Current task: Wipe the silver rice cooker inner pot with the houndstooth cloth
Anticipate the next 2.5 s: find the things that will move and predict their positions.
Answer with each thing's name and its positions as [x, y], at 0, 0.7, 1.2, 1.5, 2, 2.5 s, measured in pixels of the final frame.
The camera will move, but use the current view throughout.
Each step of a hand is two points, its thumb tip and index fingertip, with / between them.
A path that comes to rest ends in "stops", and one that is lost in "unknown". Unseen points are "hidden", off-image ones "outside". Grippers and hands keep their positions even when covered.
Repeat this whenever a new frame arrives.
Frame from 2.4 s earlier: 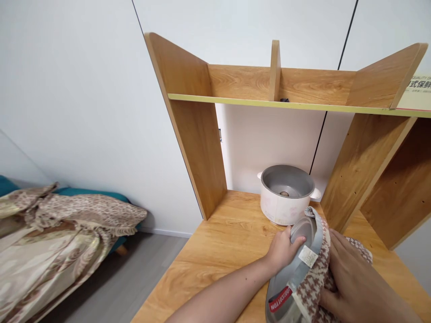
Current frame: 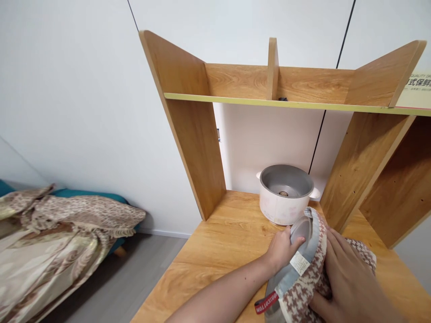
right hand: [314, 279]/[308, 227] [311, 269]/[303, 226] [311, 261]/[304, 224] [311, 259]/[309, 215] [313, 263]/[308, 221] [318, 260]/[318, 216]

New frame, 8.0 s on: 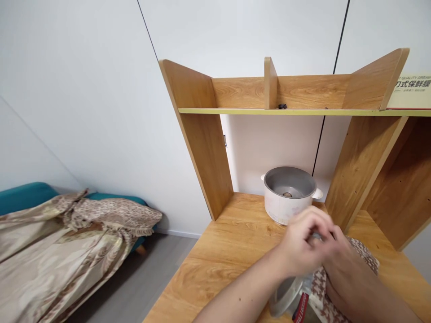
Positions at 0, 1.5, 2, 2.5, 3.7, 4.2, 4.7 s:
silver rice cooker inner pot: [308, 283] [306, 278] [306, 275] stops
brown and white houndstooth cloth: [335, 283] [325, 262] [322, 264] [323, 267] [321, 268] [322, 264] [323, 263]
left hand: [342, 244]/[324, 242] [302, 234]/[299, 231] unknown
right hand: [323, 264]/[309, 256] [312, 248]/[303, 234] [315, 265]/[306, 224] [311, 278]/[309, 232] [306, 281]/[307, 231] [309, 259]/[300, 225] [309, 258]/[301, 231]

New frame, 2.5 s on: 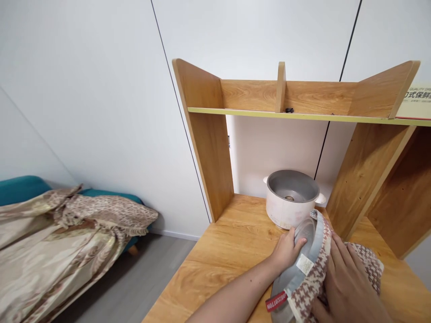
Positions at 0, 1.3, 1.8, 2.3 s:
right hand: [315, 285]/[314, 237] [310, 288]/[313, 236] [314, 265]/[305, 230] [315, 264]/[306, 236]

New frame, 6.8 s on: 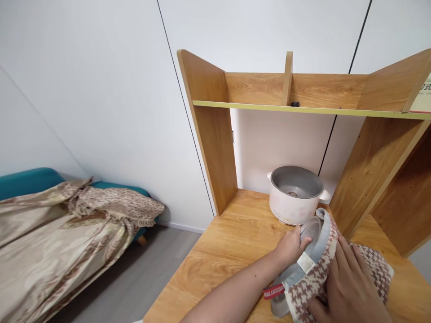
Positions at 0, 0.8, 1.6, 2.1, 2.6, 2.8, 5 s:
brown and white houndstooth cloth: [331, 272] [331, 273] [339, 272] [336, 269] [333, 267] [334, 267] [336, 257]
left hand: [310, 237]/[304, 233] [308, 238]/[303, 233] [311, 245]/[301, 243] [312, 243]/[307, 230] [310, 239]/[303, 230] [309, 240]/[302, 231] unknown
right hand: [311, 286]/[318, 238] [312, 289]/[319, 239] [329, 287]/[317, 233] [320, 284]/[311, 224] [323, 271]/[312, 227] [324, 269]/[312, 235] [312, 248]/[311, 236]

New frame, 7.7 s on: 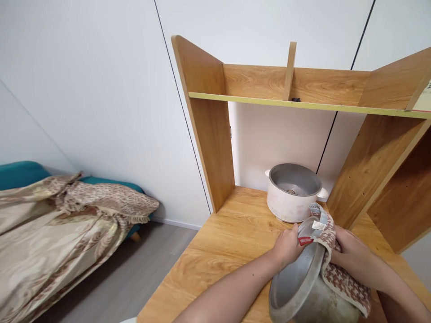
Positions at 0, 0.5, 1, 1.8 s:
brown and white houndstooth cloth: [335, 257] [332, 262] [330, 270] [330, 273]
right hand: [313, 246]/[307, 231] [320, 258]/[312, 236] [311, 280]/[314, 233] [301, 285]/[314, 240]

